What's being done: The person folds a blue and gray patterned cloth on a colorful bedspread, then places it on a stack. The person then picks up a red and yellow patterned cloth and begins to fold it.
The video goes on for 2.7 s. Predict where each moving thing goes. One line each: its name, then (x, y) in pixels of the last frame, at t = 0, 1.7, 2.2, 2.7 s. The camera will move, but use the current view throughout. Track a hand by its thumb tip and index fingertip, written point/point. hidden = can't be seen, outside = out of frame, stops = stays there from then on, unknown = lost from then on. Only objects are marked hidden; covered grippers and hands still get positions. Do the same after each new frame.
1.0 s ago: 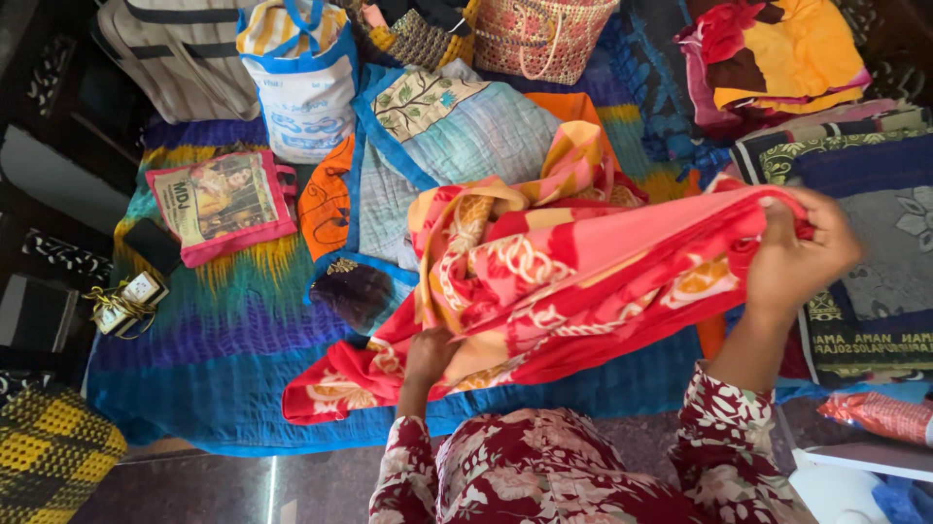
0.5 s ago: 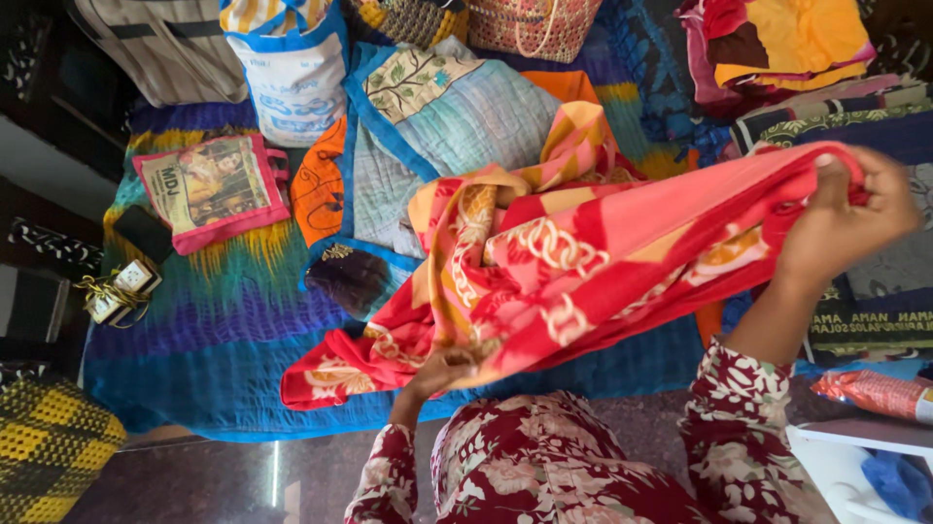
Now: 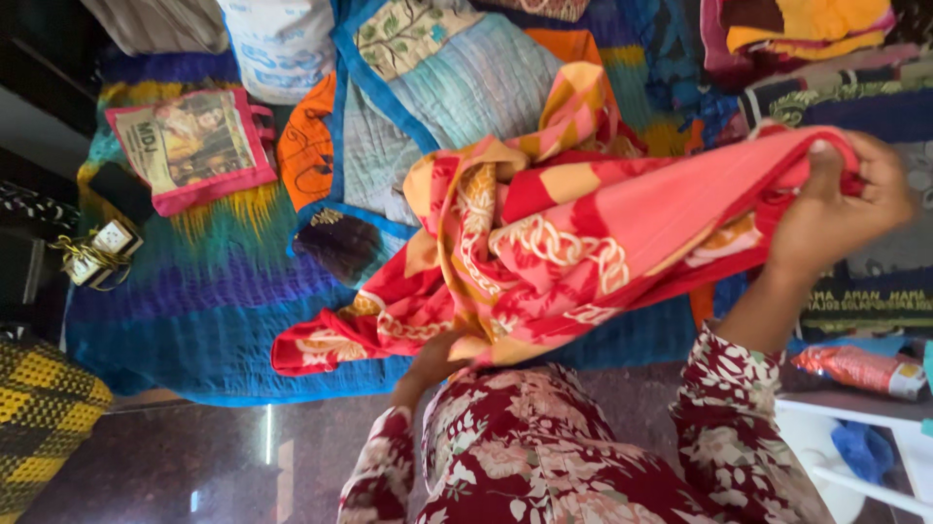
red and yellow patterned cloth: (554, 250) (577, 328) (559, 358) (497, 344)
left hand: (473, 364)/(471, 334) (369, 404)/(374, 400) (377, 395)/(378, 394) (347, 388)/(346, 381)

